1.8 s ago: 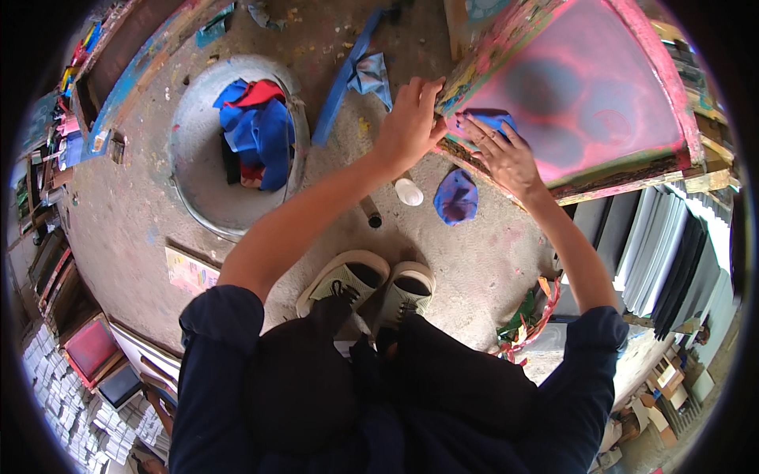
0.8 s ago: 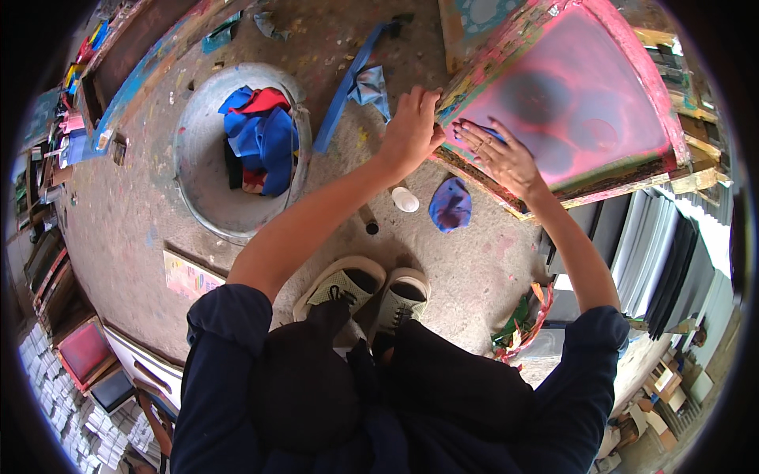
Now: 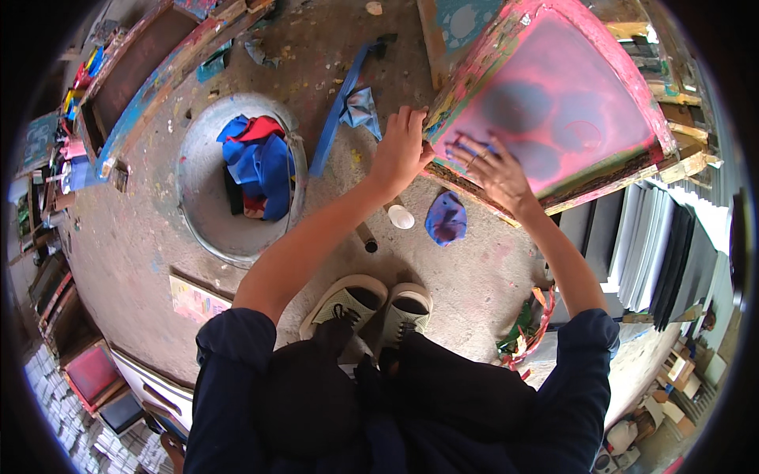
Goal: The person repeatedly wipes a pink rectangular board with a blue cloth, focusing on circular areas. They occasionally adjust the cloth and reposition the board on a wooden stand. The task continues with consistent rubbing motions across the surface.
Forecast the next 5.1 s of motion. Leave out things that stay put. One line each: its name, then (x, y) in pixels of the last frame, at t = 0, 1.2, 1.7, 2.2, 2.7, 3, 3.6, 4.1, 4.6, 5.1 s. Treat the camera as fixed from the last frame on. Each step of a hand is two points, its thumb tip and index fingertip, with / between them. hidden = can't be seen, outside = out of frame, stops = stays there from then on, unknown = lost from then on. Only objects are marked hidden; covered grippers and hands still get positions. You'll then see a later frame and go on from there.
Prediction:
blue wiping cloth: (477, 153) (488, 154) (515, 149) (512, 155) (501, 145) (470, 151) (500, 144) (505, 146) (483, 177) (480, 146)
right hand: (473, 165)/(455, 142) (480, 176)/(465, 149) (497, 170)/(485, 146) (492, 173)/(484, 154) (489, 162)/(478, 137) (480, 163)/(467, 146) (489, 164)/(475, 139) (501, 169)/(491, 158) (477, 181)/(484, 170) (483, 158)/(482, 145)

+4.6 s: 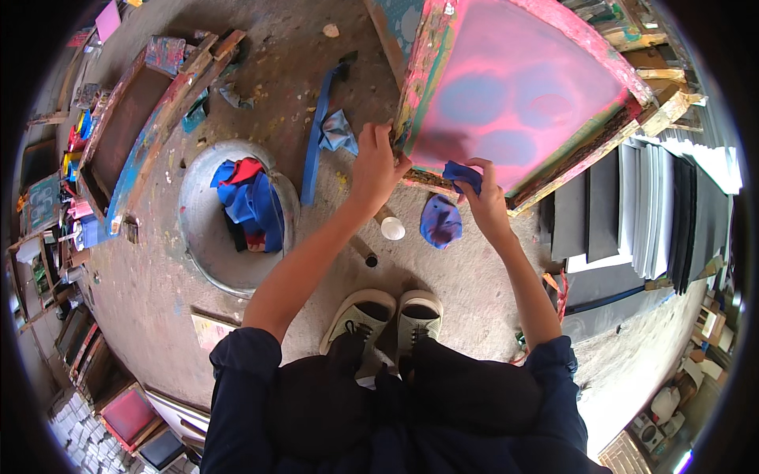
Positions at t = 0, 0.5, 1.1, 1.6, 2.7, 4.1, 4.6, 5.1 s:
pink screen-printing frame: (512, 90) (509, 88) (512, 89) (510, 88) (507, 92) (498, 98) (559, 111) hidden
blue wiping cloth: (463, 177) (455, 146) (463, 145) (429, 149) (486, 147) (428, 220) stops
left hand: (405, 156)/(389, 125) (402, 156)/(390, 126) (405, 156)/(390, 126) (403, 156)/(390, 124) (400, 154)/(384, 129) (397, 120)/(391, 99) (430, 113)/(424, 83) unknown
right hand: (460, 181)/(465, 169) (462, 157)/(458, 144) (469, 162)/(465, 145) (422, 182)/(419, 147) (462, 167)/(471, 136) (533, 201)/(567, 184) (585, 201)/(634, 196) unknown

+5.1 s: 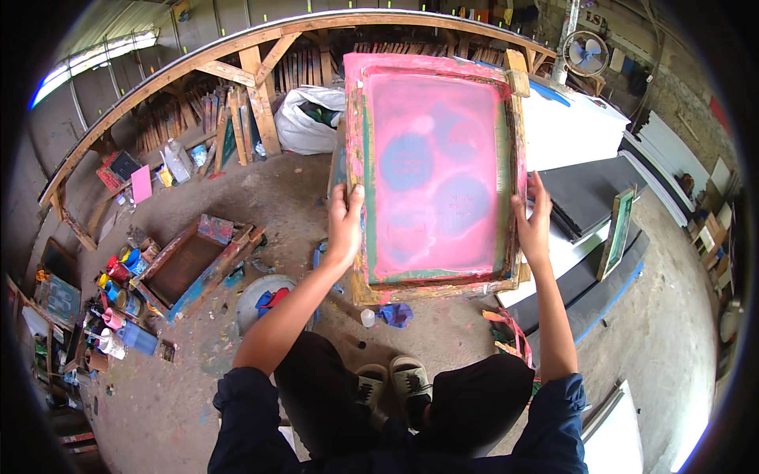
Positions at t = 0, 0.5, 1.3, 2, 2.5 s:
pink screen-printing frame: (434, 175) (479, 212) (471, 225) (421, 224) (401, 219)
left hand: (359, 188)/(359, 184) (451, 234)/(449, 222) (393, 199)/(392, 198) (371, 223)/(357, 214) (356, 229)/(343, 221)
right hand: (520, 195)/(541, 173) (463, 206)/(480, 194) (556, 229)/(542, 204) (474, 227)/(481, 218) (447, 222)/(455, 212)

